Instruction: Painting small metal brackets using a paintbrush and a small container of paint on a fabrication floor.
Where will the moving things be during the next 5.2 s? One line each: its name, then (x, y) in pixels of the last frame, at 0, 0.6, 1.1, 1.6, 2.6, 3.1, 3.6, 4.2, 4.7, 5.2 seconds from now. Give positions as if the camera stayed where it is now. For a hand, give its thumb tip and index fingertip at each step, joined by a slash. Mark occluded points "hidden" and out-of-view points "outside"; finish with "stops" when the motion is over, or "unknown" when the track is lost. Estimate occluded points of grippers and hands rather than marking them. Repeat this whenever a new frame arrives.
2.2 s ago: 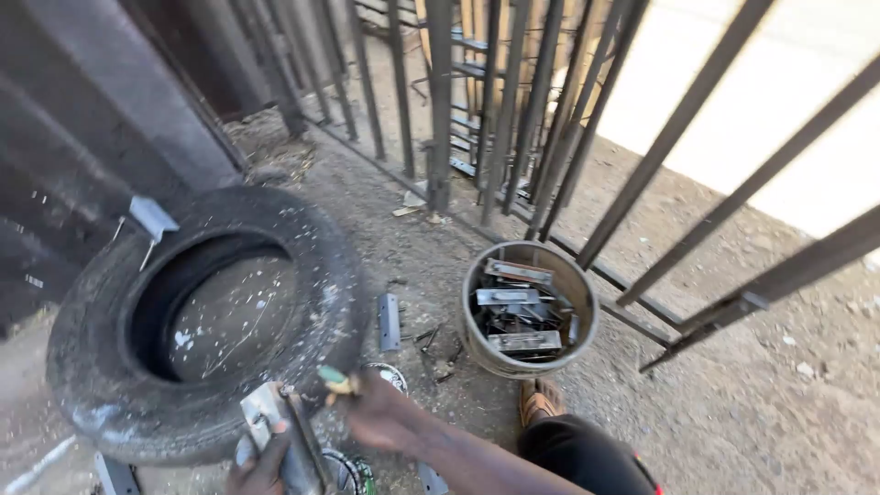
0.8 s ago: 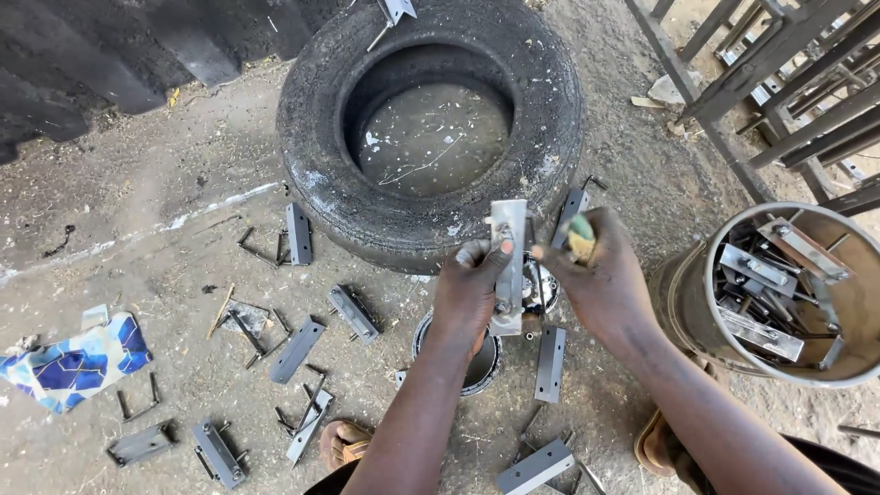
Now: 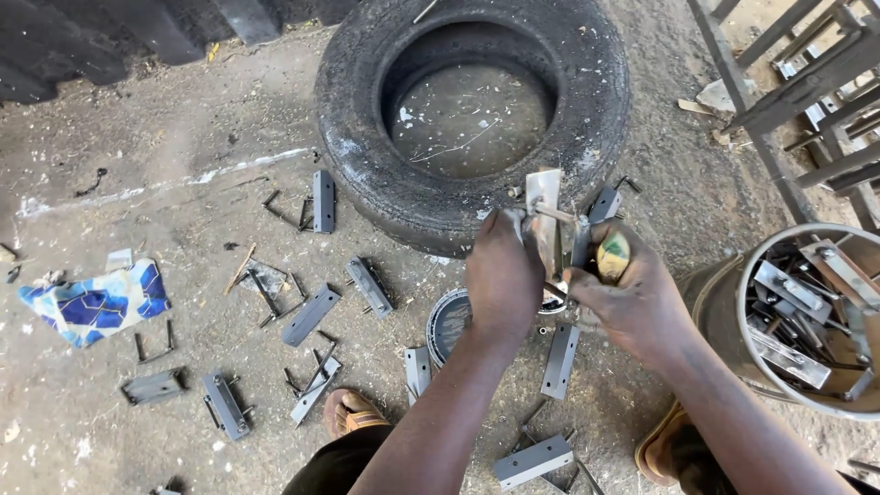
paintbrush with green and yellow handle: (609, 261) (600, 275) (649, 274) (666, 269) outside outside outside (771, 248) (659, 275) (641, 263)
unpainted metal bracket with bolts: (546, 234) (549, 250) (584, 252) (552, 242) (845, 316) (861, 329) stops
unpainted metal angle bracket with bolts: (788, 357) (788, 357) (788, 357) (788, 357) (788, 357) (801, 361) outside (681, 306) (573, 305) (576, 289)
left hand: (525, 244)/(521, 236) (538, 234)/(526, 237) (524, 228)/(514, 233) (544, 241)/(546, 247) (867, 287)/(833, 273) (756, 335)/(754, 337) (873, 261)/(850, 266) (587, 205)/(664, 281) (548, 255)/(567, 296) (542, 261)/(556, 310)
right hand: (571, 282)/(579, 262) (556, 278)/(559, 261) (628, 249)/(616, 236) (642, 243)/(622, 234) outside outside outside (748, 247)/(724, 252) (630, 254)/(619, 268) (598, 268)/(593, 247)

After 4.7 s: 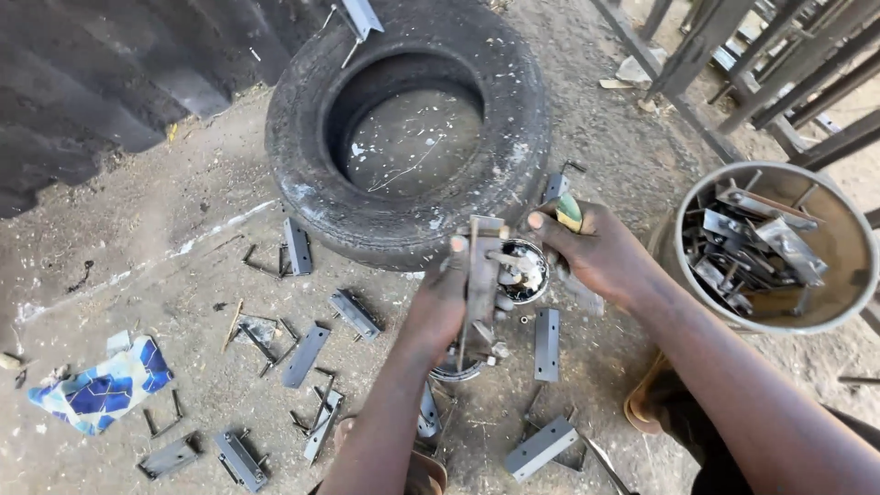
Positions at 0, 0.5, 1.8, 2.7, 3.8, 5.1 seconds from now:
paintbrush with green and yellow handle: (567, 241) (545, 233) (591, 239) (601, 228) (573, 260) (576, 298)
unpainted metal angle bracket with bolts: (483, 282) (482, 268) (478, 256) (478, 245) (488, 251) (511, 295)
left hand: (460, 244)/(495, 278) (457, 250)/(484, 291) (473, 245)/(472, 263) (478, 244)/(481, 266) (478, 244)/(497, 271) (476, 253)/(522, 272)
right hand: (536, 227)/(535, 243) (507, 246)/(507, 229) (571, 247)/(537, 232) (582, 235)/(551, 227) (535, 225)/(539, 223) (558, 213)/(549, 238)

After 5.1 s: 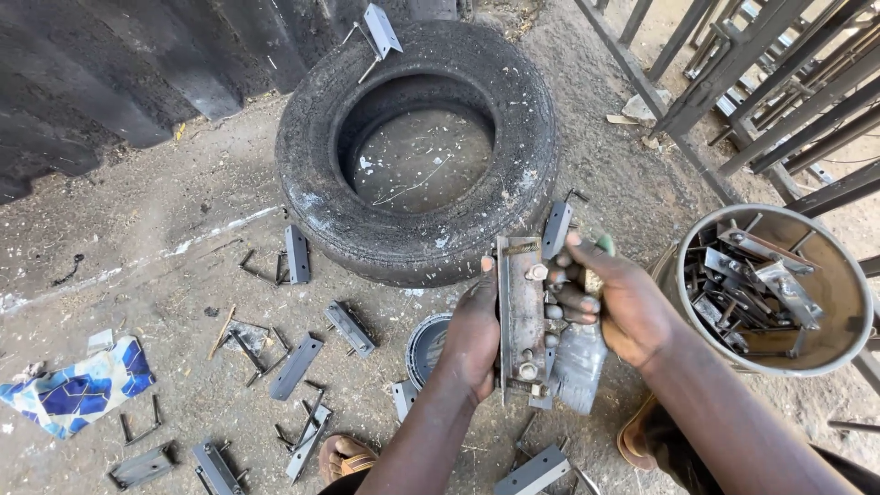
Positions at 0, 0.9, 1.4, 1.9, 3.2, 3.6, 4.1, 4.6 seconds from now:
paintbrush with green and yellow handle: (586, 323) (534, 317) (551, 330) (548, 363) (567, 330) (574, 340) (557, 330) (555, 333)
unpainted metal angle bracket with bolts: (521, 316) (490, 312) (458, 297) (438, 293) (459, 286) (463, 287) (466, 290) (457, 290)
left hand: (487, 272)/(532, 294) (455, 289)/(480, 295) (423, 265)/(461, 252) (412, 280)/(436, 273) (434, 267)/(459, 258) (439, 276)/(465, 276) (436, 258)/(477, 260) (424, 249)/(469, 259)
right hand: (572, 238)/(561, 262) (512, 316)/(501, 312) (501, 333)/(513, 346) (552, 368)/(490, 308) (533, 340)/(513, 327) (523, 339)/(514, 321) (514, 317)/(527, 349) (512, 336)/(521, 348)

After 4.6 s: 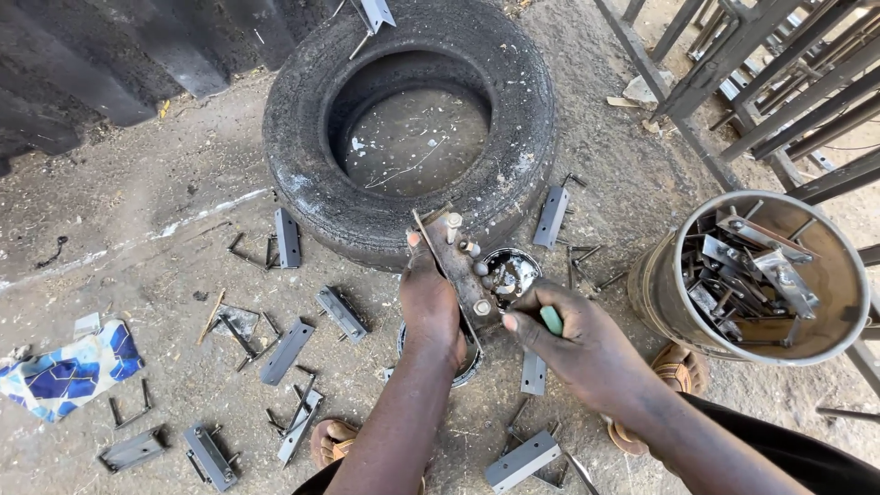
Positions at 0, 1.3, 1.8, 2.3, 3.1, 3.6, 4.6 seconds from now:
paintbrush with green and yellow handle: (555, 325) (584, 315) (577, 287) (593, 310) (582, 318) (560, 273) (555, 276)
unpainted metal angle bracket with bolts: (455, 278) (492, 255) (496, 253) (498, 252) (492, 250) (476, 249) (482, 255)
left hand: (422, 235)/(468, 247) (487, 257)/(478, 264) (495, 256)/(467, 255) (495, 255)/(470, 250) (488, 249)/(470, 247) (474, 251)/(460, 253) (482, 249)/(474, 255)
right hand: (511, 327)/(521, 339) (544, 246)/(536, 268) (541, 274)/(540, 271) (552, 260)/(551, 266) (533, 258)/(534, 266) (529, 260)/(527, 267) (523, 259)/(532, 264)

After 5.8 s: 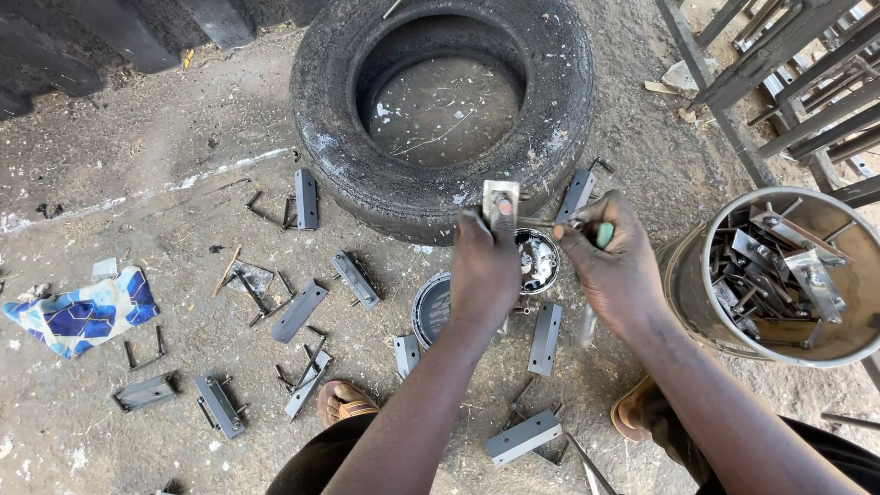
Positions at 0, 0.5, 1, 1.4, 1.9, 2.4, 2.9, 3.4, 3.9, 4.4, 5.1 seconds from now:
paintbrush with green and yellow handle: (597, 275) (568, 359) (558, 294) (559, 268) (555, 288) (653, 284) (566, 273) (580, 303) (559, 358) (549, 363) (613, 352)
unpainted metal angle bracket with bolts: (500, 220) (492, 256) (470, 251) (502, 233) (522, 232) (489, 220) (530, 246) (529, 233) (540, 224) (560, 229) (676, 297)
U-shaped metal bolt piece: hidden hidden hidden (529, 237) (569, 246) (712, 265) (555, 259) (560, 297) (613, 299) (605, 324) (651, 345)
left hand: (508, 220)/(492, 224) (509, 211)/(450, 227) (486, 208)/(439, 226) (493, 223)/(491, 216) (510, 226)/(511, 216) (489, 228)/(500, 216) (525, 264)/(522, 268) (524, 247)/(520, 243) (549, 250)/(547, 241) (566, 236)/(544, 228) (584, 273)/(587, 236)
right hand: (564, 230)/(579, 230) (556, 305)/(552, 309) (548, 254)/(541, 261) (511, 220)/(522, 221) (577, 206)/(570, 221) (747, 213)/(732, 230) (516, 258)/(524, 264) (541, 271)/(538, 288) (605, 286)/(595, 290) (630, 292)/(606, 304) (699, 301)/(660, 312)

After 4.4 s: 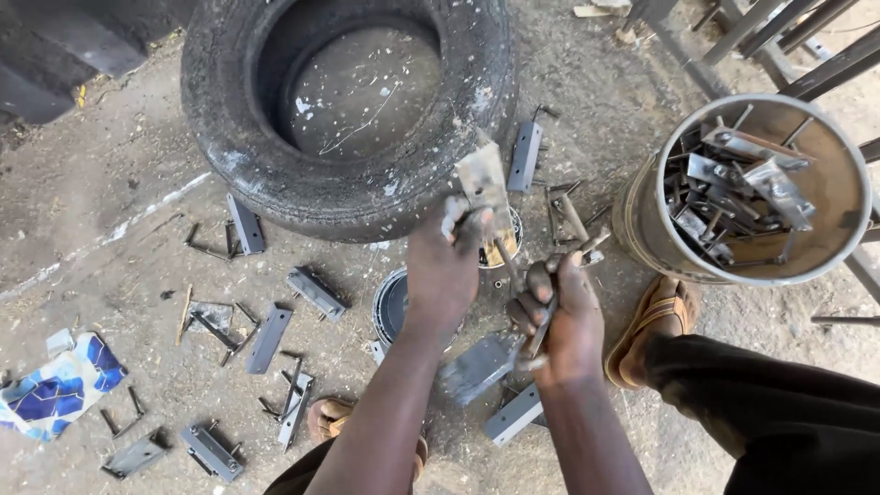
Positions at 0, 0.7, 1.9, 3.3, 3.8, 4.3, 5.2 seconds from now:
paintbrush with green and yellow handle: (506, 351) (565, 329) (570, 262) (547, 286) (541, 293) (543, 298) (540, 301)
unpainted metal angle bracket with bolts: (488, 203) (614, 261) (483, 182) (485, 160) (471, 180) (476, 178) (470, 185)
U-shaped metal bolt piece: (557, 296) (602, 314) (553, 214) (579, 226) (565, 241) (570, 235) (568, 243)
left hand: (493, 211)/(474, 204) (512, 253)/(509, 210) (455, 189)/(445, 199) (437, 216)/(449, 237) (452, 219)/(450, 225) (453, 220)/(450, 216) (425, 213)/(439, 259)
right hand: (578, 255)/(554, 274) (644, 256)/(605, 277) (527, 158)/(516, 197) (571, 120)/(563, 192) (554, 138)/(549, 202) (549, 137)/(542, 199) (542, 149)/(537, 206)

